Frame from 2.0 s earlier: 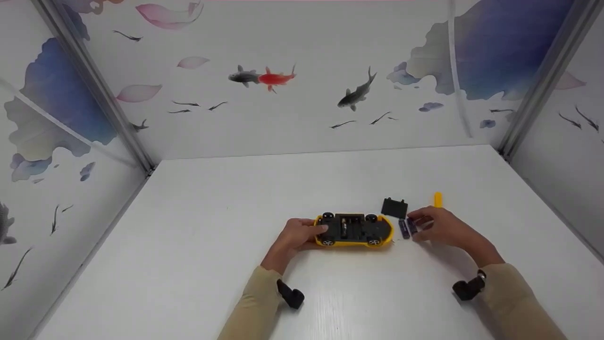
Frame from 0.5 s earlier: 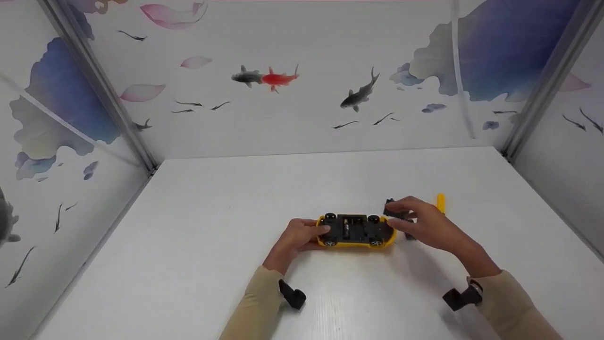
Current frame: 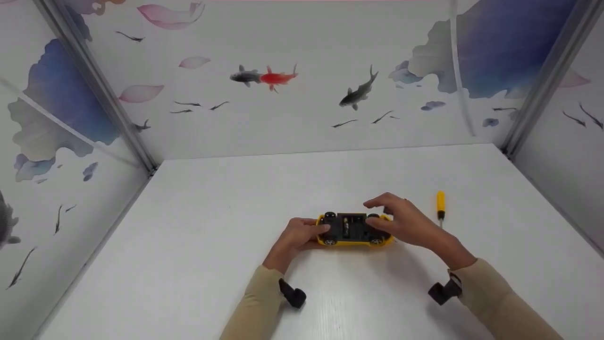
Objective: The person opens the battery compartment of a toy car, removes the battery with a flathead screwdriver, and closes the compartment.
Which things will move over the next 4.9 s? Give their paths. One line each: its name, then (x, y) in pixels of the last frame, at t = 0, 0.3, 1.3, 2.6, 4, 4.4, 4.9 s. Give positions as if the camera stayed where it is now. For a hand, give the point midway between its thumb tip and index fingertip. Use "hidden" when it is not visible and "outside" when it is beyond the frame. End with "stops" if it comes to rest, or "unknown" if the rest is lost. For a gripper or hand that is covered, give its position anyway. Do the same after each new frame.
black and gold battery: (346, 226) (346, 226) (347, 224) (348, 225) (370, 217) (388, 212) (406, 210)
right hand: (369, 215) (357, 219) (347, 227) (348, 233) (372, 223) (388, 215) (405, 210)

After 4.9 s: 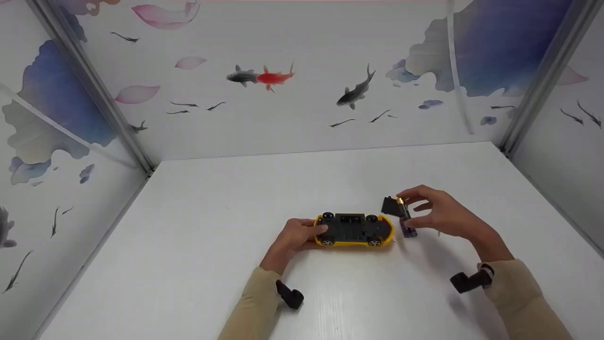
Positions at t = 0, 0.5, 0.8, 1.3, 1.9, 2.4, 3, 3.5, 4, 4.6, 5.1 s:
yellow toy car: (354, 230) (353, 229) (353, 230) (354, 230) (353, 230) (354, 231) (345, 214) (341, 203) (342, 200) (348, 205) (343, 214)
black and gold battery: (404, 210) (416, 213) (417, 217) (417, 224) stops
left hand: (329, 225) (328, 225) (328, 226) (329, 225) (330, 226) (328, 225) (319, 213) (316, 204) (322, 205) (331, 214) (327, 206)
right hand: (403, 210) (415, 215) (416, 220) (416, 226) (416, 227) (413, 219) (391, 201) (373, 207) (370, 198) (375, 196) (368, 201)

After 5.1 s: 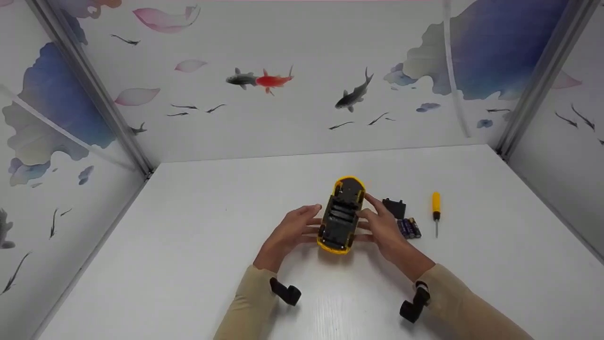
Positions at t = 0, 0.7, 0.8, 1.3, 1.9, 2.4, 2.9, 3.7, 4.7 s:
yellow toy car: (342, 215) (336, 224) (336, 225) (334, 226) stops
black battery cover: (394, 208) (394, 208) (394, 208) (394, 208) (394, 208) (394, 208) (392, 208) (393, 207) (380, 192)
right hand: (367, 203) (354, 209) (353, 209) (355, 212) (375, 198) (388, 193) (397, 200) (400, 205) (391, 184)

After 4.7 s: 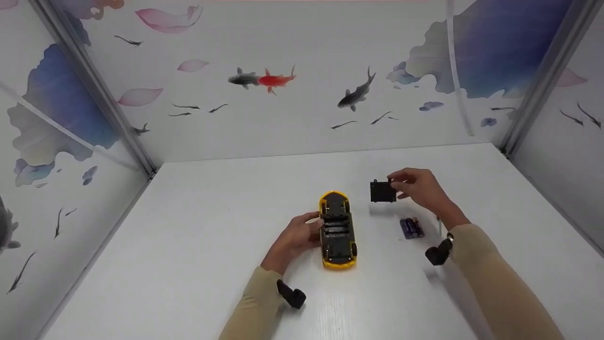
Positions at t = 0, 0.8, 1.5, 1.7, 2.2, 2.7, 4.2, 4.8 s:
black battery cover: (383, 191) (356, 188) (340, 205) (337, 210) (338, 220) (337, 222) stops
right hand: (394, 184) (369, 178) (352, 194) (350, 200) (348, 208) (348, 211) stops

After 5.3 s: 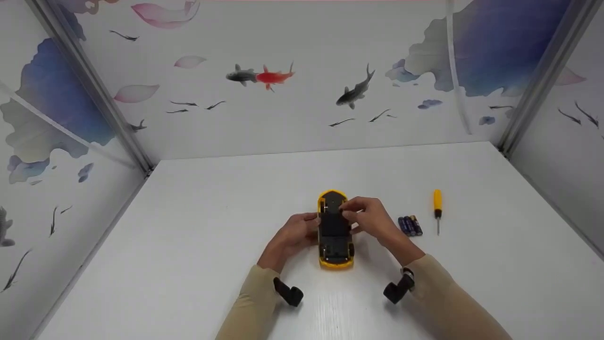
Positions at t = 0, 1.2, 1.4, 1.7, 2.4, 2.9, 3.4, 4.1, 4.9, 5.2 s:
yellow toy car: (335, 230) (335, 231) (336, 231) (335, 230) (336, 228) (335, 225) (335, 226) (334, 225) (330, 218) (326, 214)
black battery cover: (335, 224) (334, 225) (335, 225) (334, 225) (336, 223) (335, 221) (335, 221) (334, 220) (330, 213) (327, 209)
left hand: (327, 217) (325, 217) (325, 217) (326, 217) (328, 217) (327, 217) (327, 215) (328, 215) (322, 209) (318, 203)

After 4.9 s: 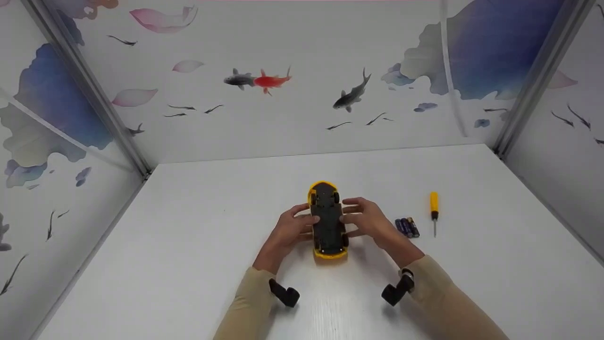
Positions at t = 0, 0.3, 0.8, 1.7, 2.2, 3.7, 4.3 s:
yellow toy car: (327, 220) (324, 216) (332, 214) (326, 211) (327, 210) (315, 217) (308, 220)
left hand: (319, 212) (315, 206) (316, 195) (321, 209) (322, 208) (310, 217) (303, 219)
right hand: (345, 211) (341, 209) (337, 209) (333, 206) (338, 202) (331, 213) (324, 216)

